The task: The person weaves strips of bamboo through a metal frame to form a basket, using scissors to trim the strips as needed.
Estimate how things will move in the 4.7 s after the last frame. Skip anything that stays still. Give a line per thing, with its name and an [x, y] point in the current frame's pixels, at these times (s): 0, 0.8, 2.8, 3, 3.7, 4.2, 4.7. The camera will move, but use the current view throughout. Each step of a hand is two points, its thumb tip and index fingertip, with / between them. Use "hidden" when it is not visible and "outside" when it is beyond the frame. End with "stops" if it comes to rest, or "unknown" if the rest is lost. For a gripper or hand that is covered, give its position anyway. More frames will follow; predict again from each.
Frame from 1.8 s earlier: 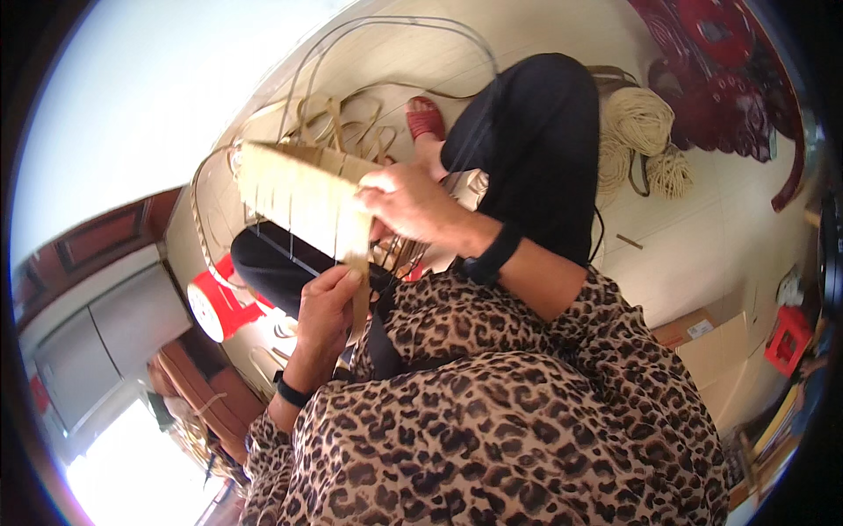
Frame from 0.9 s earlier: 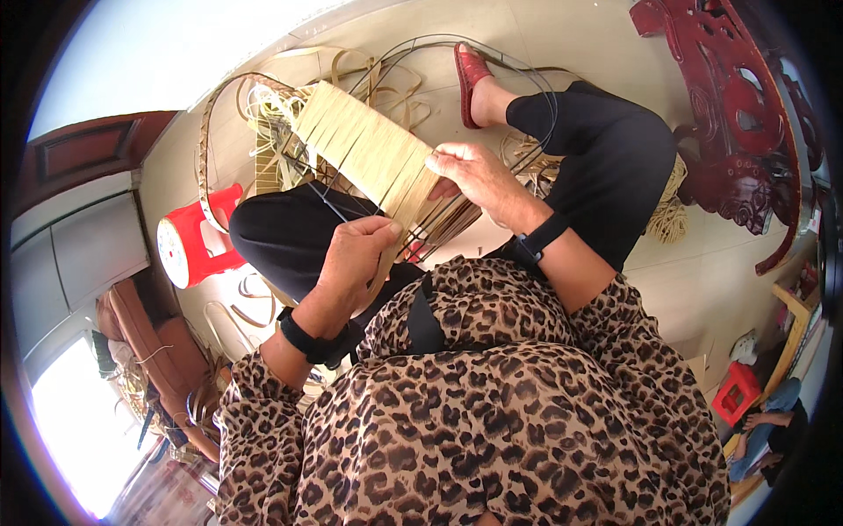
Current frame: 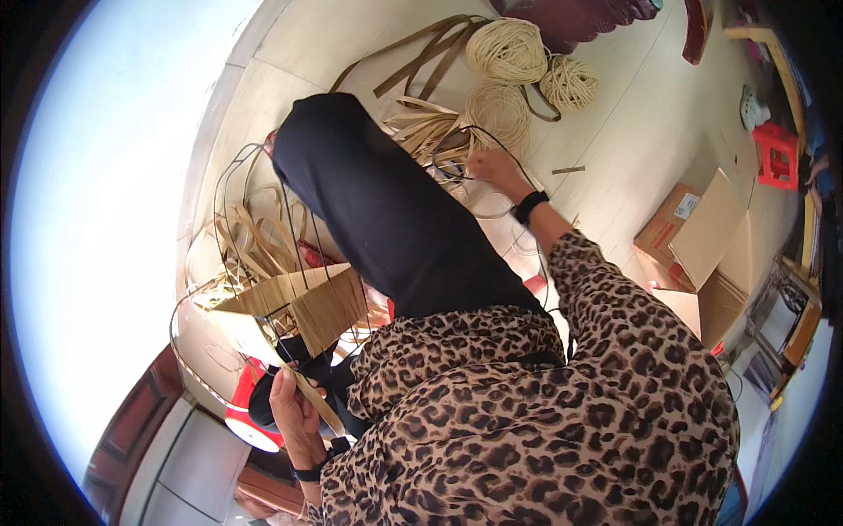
long flat bamboo strip: [312, 397] [311, 410] [322, 409] [324, 406] [325, 402] [326, 407] [318, 402]
blue-handled scissors: [448, 171] [448, 171] [472, 186] [460, 180] stops
bundle of folded bamboo strips: [427, 133] [427, 133] [427, 133] [427, 133] [452, 133] stops
right hand: [477, 156]/[477, 156] [489, 185]/[491, 177] [481, 178]/[488, 165] [493, 193]/[504, 183] [511, 142]/[506, 149] [469, 204]/[472, 190] [472, 219]/[481, 215]

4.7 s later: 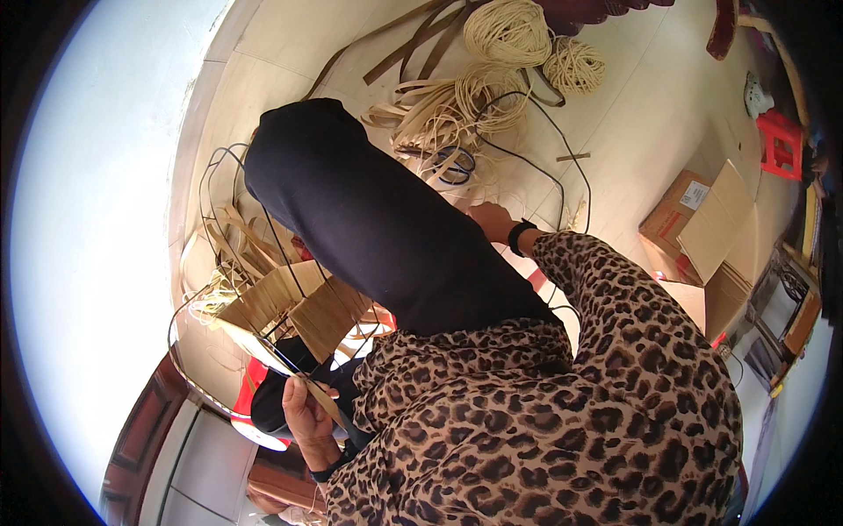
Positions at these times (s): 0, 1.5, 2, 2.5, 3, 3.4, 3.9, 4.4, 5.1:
wire basket frame partly woven with bamboo: [292, 310] [296, 310] [296, 311] [309, 314] [320, 303] [319, 301] [324, 285] [322, 276] [296, 271]
long flat bamboo strip: [324, 401] [328, 403] [329, 404] [347, 404] [368, 364] [369, 347] [362, 338] [372, 301] [370, 266]
blue-handled scissors: [449, 164] [449, 164] [449, 164] [497, 165] [552, 169] [598, 175] [624, 143] [339, 277] [289, 263]
left hand: [304, 368]/[313, 366] [308, 369]/[318, 367] [307, 370]/[318, 368] [319, 366]/[331, 363] [338, 328]/[348, 324] [340, 313]/[349, 310] [338, 306]/[346, 301] [345, 276]/[355, 272] [325, 233]/[337, 231]
right hand: [467, 203]/[476, 198] [499, 164]/[501, 164] [475, 180]/[472, 172] [469, 159]/[462, 143] [542, 170]/[530, 158] [590, 168]/[593, 139] [603, 125]/[616, 119] [366, 250]/[362, 221] [302, 248]/[283, 234]

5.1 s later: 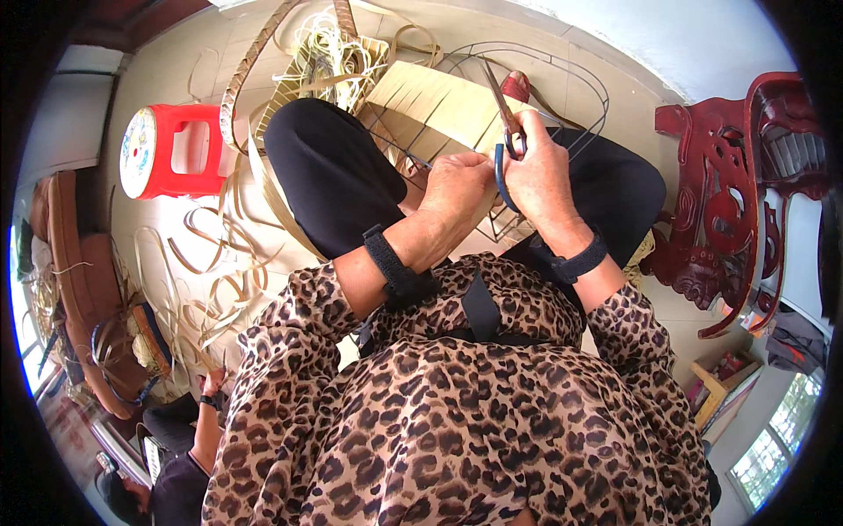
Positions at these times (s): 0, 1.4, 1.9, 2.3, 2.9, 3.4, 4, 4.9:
wire basket frame partly woven with bamboo: [454, 125] [550, 176] [568, 176] [570, 176] [567, 207] [573, 203] [565, 199] [579, 187]
long flat bamboo strip: [485, 200] [532, 240] [535, 245] [538, 236] [534, 208] [541, 195] [489, 205] [373, 229]
blue-handled scissors: [508, 129] [569, 156] [596, 171] [588, 168] [554, 148] [553, 140] [558, 124] [540, 104]
left hand: [509, 152]/[515, 163] [548, 155]/[573, 172] [560, 167]/[582, 183] [560, 155]/[581, 172] [551, 110]/[573, 116] [565, 107]/[573, 113] [470, 214]/[487, 232] [225, 406]/[230, 411]
right hand: [506, 136]/[519, 116] [587, 163]/[562, 108] [586, 188]/[587, 122] [596, 183]/[579, 121] [584, 151]/[539, 98] [578, 151]/[539, 88] [584, 138]/[554, 82] [559, 118]/[559, 63]

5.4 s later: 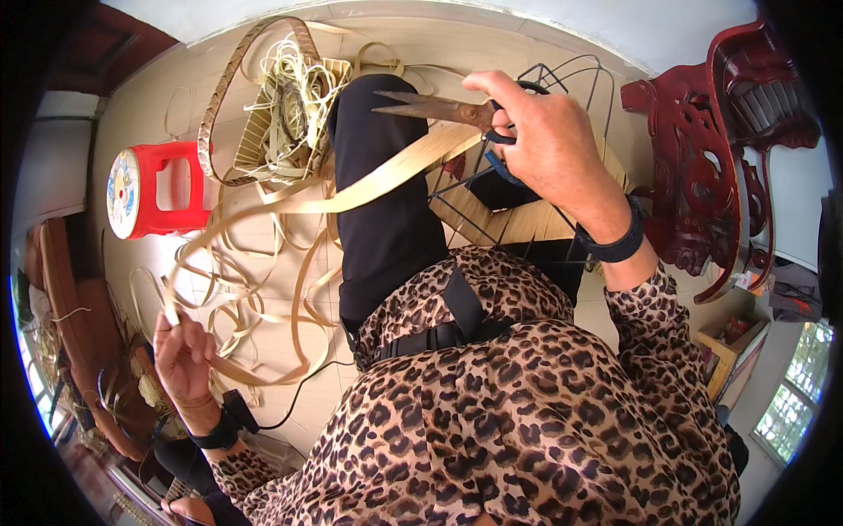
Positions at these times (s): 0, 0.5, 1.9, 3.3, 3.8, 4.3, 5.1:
wire basket frame partly woven with bamboo: [514, 184] [529, 157] [504, 201] [499, 197] [501, 193] [514, 187] [507, 191]
long flat bamboo strip: [316, 206] [305, 164] [277, 166] [280, 216] [324, 257] [216, 126] [290, 266]
blue-handled scissors: [474, 116] [490, 174] [504, 140] [492, 134] [495, 131] [499, 131] [513, 116]
left hand: [182, 317]/[185, 302] [255, 253]/[274, 233] [194, 169]/[197, 153] [191, 256]/[192, 248] [238, 323]/[240, 321] [103, 351]/[104, 351] [88, 391]/[88, 391]
right hand: [501, 121]/[488, 77] [534, 164]/[509, 125] [531, 146]/[500, 86] [520, 133]/[510, 104] [520, 128]/[512, 103] [526, 128]/[517, 97] [529, 128]/[529, 92]

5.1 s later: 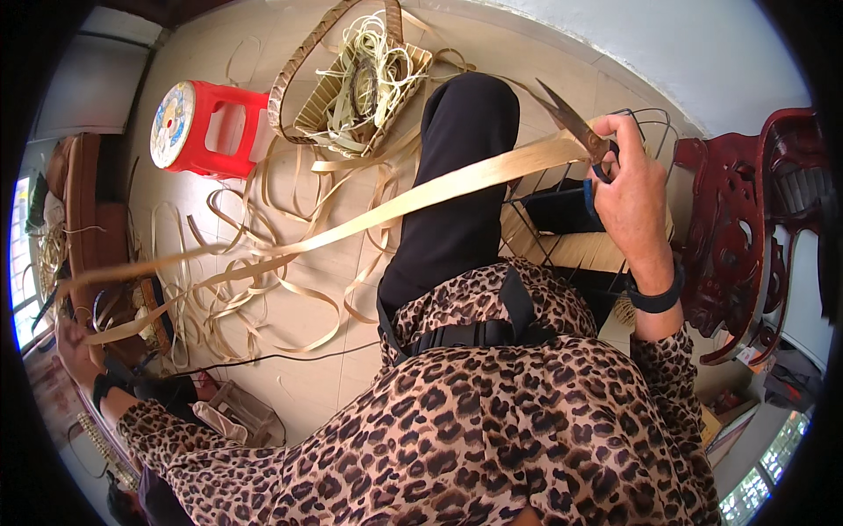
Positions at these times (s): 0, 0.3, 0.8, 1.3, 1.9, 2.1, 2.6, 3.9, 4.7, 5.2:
wire basket frame partly woven with bamboo: [569, 210] [567, 216] [574, 209] [570, 206] [572, 205] [573, 203] [564, 205] [582, 202] [591, 204] [591, 201]
long flat bamboo strip: [336, 234] [332, 194] [390, 222] [488, 98] [528, 114] [571, 107] [592, 137] [570, 141] [570, 147] [576, 148]
blue-handled scissors: [589, 142] [598, 143] [583, 148] [588, 170] [596, 171] [591, 173] [587, 166] [635, 242] [547, 240] [555, 225]
left hand: [80, 312]/[79, 312] [89, 280]/[89, 279] [335, 197]/[350, 168] [504, 95]/[521, 107] [543, 118]/[556, 126] [588, 99]/[593, 106] [623, 127]/[623, 134] [618, 115]/[619, 127] [638, 120]/[634, 132] [638, 123]/[636, 139]
right hand: [600, 156]/[609, 124] [607, 158]/[616, 127] [597, 160]/[610, 128] [605, 181]/[614, 149] [608, 191]/[621, 158] [603, 199]/[620, 163] [601, 179]/[611, 147] [631, 242]/[618, 236] [535, 239]/[544, 253] [549, 214]/[541, 237]

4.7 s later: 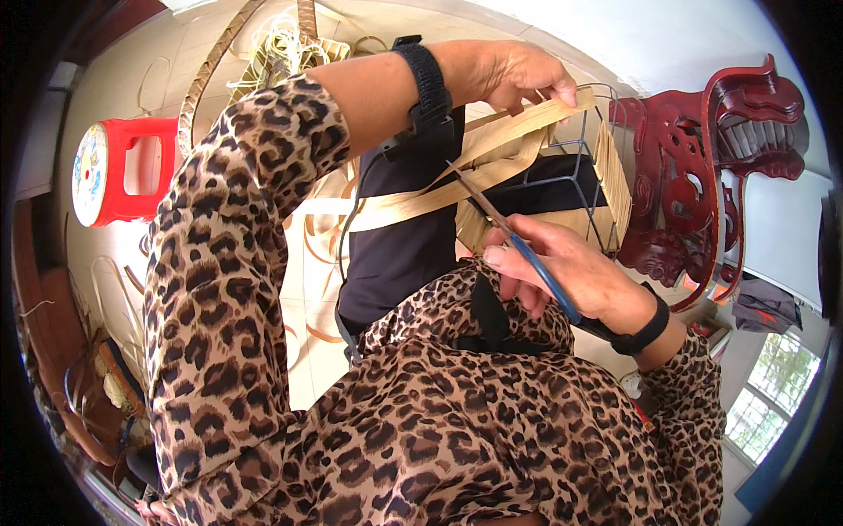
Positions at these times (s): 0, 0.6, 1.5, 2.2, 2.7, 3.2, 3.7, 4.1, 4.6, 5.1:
wire basket frame partly woven with bamboo: [543, 184] [542, 181] [542, 173] [544, 179] [538, 180] [532, 175] [508, 158] [502, 151] stops
long flat bamboo strip: [514, 129] [520, 129] [486, 147] [454, 185] [436, 214] [474, 270] [494, 278] [487, 273] [459, 273] [459, 279]
blue-handled scissors: [510, 237] [514, 217] [529, 214] [434, 275] [389, 326] [495, 375] [531, 359] [527, 347] [511, 348] [554, 337]
left hand: [585, 94]/[580, 106] [585, 97]/[582, 112] [574, 98]/[568, 107] [570, 89]/[565, 101] [569, 74]/[559, 83] [551, 56]/[546, 65] [517, 39]/[512, 51] [508, 36]/[502, 46] [505, 36]/[498, 46] [501, 33]/[496, 43]
right hand: [501, 241]/[506, 247] [509, 211]/[499, 229] [572, 244]/[485, 206] [444, 327]/[391, 261] [415, 359]/[374, 304] [513, 429]/[448, 347] [557, 452]/[488, 342] [558, 442]/[484, 323] [514, 410]/[493, 345] [524, 399]/[508, 337]

